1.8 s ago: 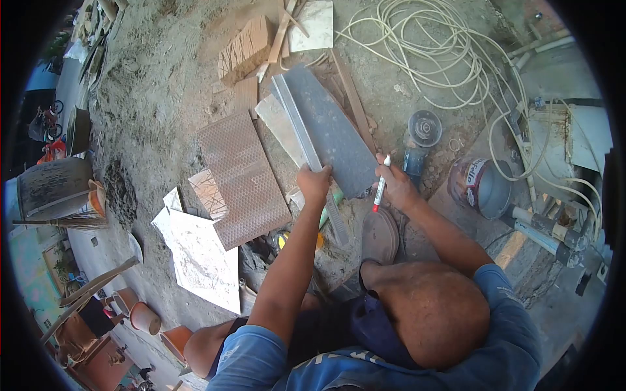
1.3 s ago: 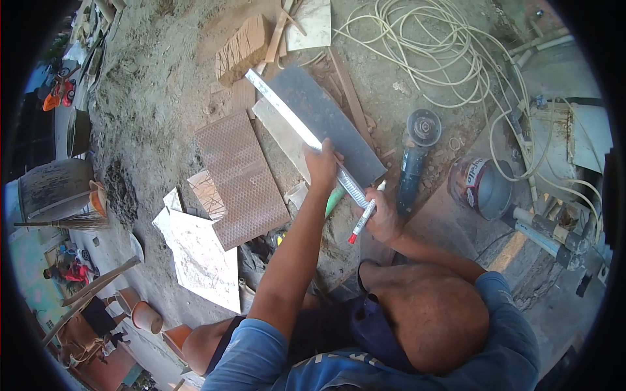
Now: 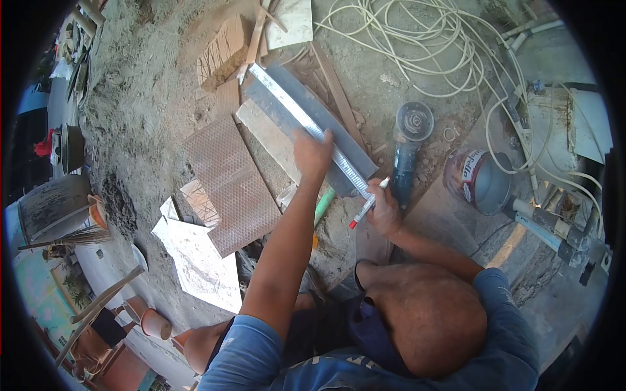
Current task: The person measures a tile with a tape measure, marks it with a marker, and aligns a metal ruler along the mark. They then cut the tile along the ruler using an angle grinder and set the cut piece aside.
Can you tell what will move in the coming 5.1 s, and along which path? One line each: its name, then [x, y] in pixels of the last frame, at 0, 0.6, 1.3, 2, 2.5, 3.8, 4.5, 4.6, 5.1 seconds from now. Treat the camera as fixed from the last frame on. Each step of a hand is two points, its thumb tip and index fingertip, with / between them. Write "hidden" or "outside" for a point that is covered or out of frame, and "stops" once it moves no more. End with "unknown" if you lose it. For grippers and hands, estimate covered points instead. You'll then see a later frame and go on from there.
long silver metal ruler: [315, 130] [319, 136] [320, 137] [299, 144] stops
white marker with red cap: [369, 203] [372, 203] [385, 219] [326, 225] [286, 265] [279, 268] [288, 277] [288, 279] [284, 252]
left hand: [329, 131]/[306, 133] [331, 129]/[305, 132] [273, 162]/[263, 165] [276, 277]/[275, 273] [266, 265]/[268, 268] [239, 248]/[243, 245] [262, 271]/[267, 266] [267, 279]/[271, 276] [266, 271]/[260, 259]
right hand: [367, 200]/[370, 187] [368, 200]/[374, 188] [369, 214]/[385, 198] [310, 245]/[330, 250] [299, 277]/[319, 262] [277, 280]/[257, 273] [280, 290]/[259, 285] [281, 294]/[260, 290] [278, 249]/[269, 252]

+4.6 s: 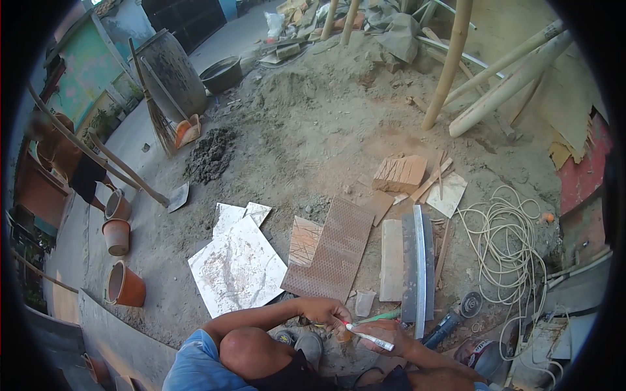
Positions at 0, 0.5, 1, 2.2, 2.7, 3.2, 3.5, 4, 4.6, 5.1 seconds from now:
long silver metal ruler: [422, 272] [422, 272] [422, 272] [434, 278] [425, 277] [425, 270] [425, 269] [424, 269] [422, 273] [423, 274]
white marker with red cap: [371, 337] [384, 320] [302, 318] hidden hidden hidden hidden hidden hidden hidden
left hand: [344, 329]/[345, 330] [358, 322]/[361, 313] [288, 329]/[285, 326] [318, 240]/[321, 226] [424, 272]/[426, 240] stops
right hand: [363, 342]/[356, 330] [383, 315]/[365, 314] [377, 328]/[384, 312] [420, 333]/[436, 323] stops

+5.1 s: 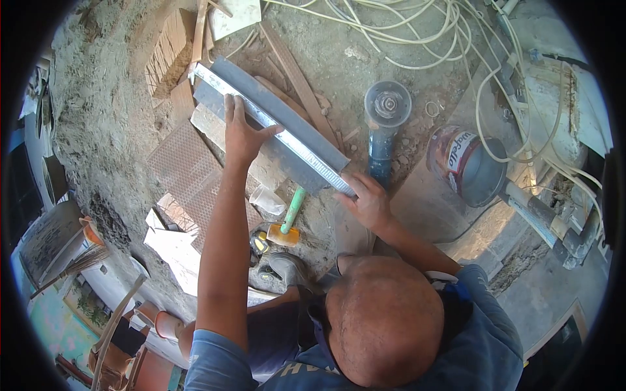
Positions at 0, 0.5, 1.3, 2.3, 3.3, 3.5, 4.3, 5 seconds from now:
blue angle grinder: [382, 136] [382, 141] [458, 179] [423, 183] [422, 190] [422, 194] [399, 191] [397, 189]
left hand: [281, 130]/[234, 98] [262, 134]/[218, 119] [440, 263]/[438, 175] [426, 246]/[419, 198] [288, 141]/[246, 103] [287, 144]/[245, 106] unknown
right hand: [342, 194]/[348, 173] [364, 163]/[392, 144] [496, 166]/[440, 145] [406, 188]/[418, 146] [408, 205]/[420, 135] [405, 211]/[409, 147] [382, 205]/[389, 147] [379, 203]/[386, 149]

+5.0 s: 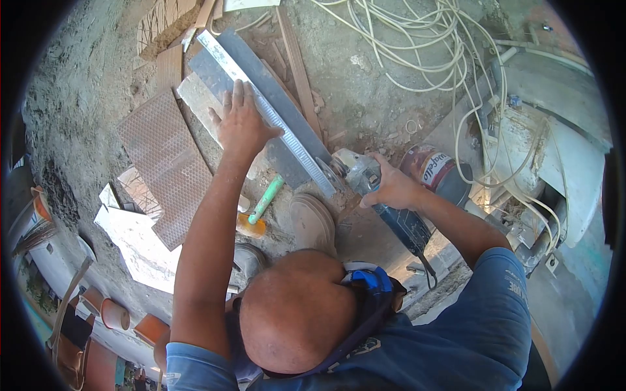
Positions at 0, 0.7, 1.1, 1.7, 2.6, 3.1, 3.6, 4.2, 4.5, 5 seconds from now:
long silver metal ruler: [268, 111] hidden hidden [259, 105] [255, 101] [257, 102] [258, 102] [255, 101] stops
blue angle grinder: [379, 194] [374, 184] [363, 170] [337, 138] [315, 95] [321, 105] [315, 100] [311, 96] [297, 81] [280, 63]
right hand: [364, 204]/[372, 156] [356, 197]/[364, 150] [345, 180]/[353, 130] [317, 145]/[332, 98] [289, 98]/[306, 57] [301, 107]/[314, 63] [293, 104]/[306, 61] [287, 101]/[298, 58] [274, 87]/[289, 46] [254, 68]/[274, 30]

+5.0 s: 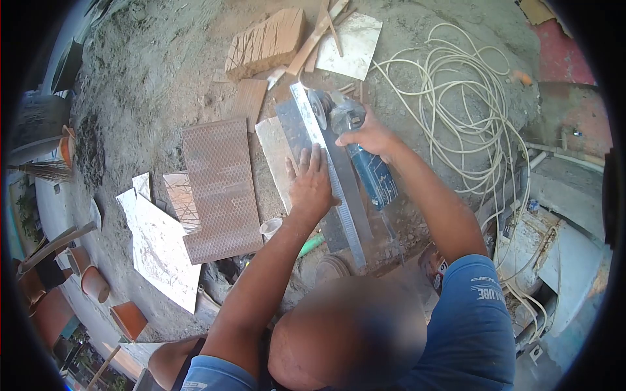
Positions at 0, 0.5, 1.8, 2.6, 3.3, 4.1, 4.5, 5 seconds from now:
long silver metal ruler: [331, 171] [331, 173] [331, 173] [334, 181] [334, 183] [273, 197] [264, 203] [257, 211]
blue angle grinder: [359, 144] [348, 120] [350, 127] [386, 232] [400, 277] [414, 296] [405, 290] [405, 287]
left hand: [336, 204]/[321, 149] [335, 203]/[322, 150] [335, 204]/[321, 149] [335, 203]/[324, 151] [334, 203]/[323, 150] [281, 198]/[261, 171] [265, 208]/[252, 183] [260, 211]/[244, 190]
right hand: [340, 143]/[359, 109] [328, 117]/[348, 86] [330, 122]/[352, 89] [373, 234]/[391, 191] [388, 280]/[405, 238] [402, 299]/[425, 262] [392, 298]/[409, 261] [395, 294]/[410, 260]

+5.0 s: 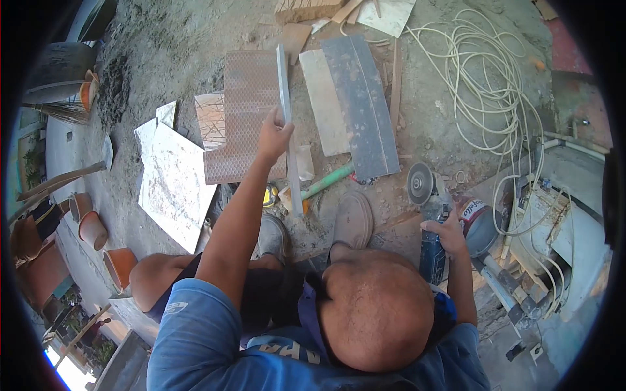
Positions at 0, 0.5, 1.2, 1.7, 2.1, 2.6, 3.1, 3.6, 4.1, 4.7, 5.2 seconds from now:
long silver metal ruler: [289, 129] [284, 114] stops
blue angle grinder: [433, 220] [425, 223] [422, 219] [421, 220] [421, 219] [421, 214] [420, 214] [420, 208] [419, 202] [417, 192] [416, 182]
left hand: [293, 126]/[280, 108] [355, 146]/[353, 109] unknown
right hand: [424, 224]/[438, 193] [410, 224]/[433, 189] [408, 221]/[431, 185] [407, 222]/[431, 187] [407, 221]/[432, 186] [406, 216]/[429, 180] [405, 215]/[428, 180] [405, 209]/[430, 176] [404, 202]/[427, 170] [402, 193]/[425, 162] [400, 183]/[423, 151]

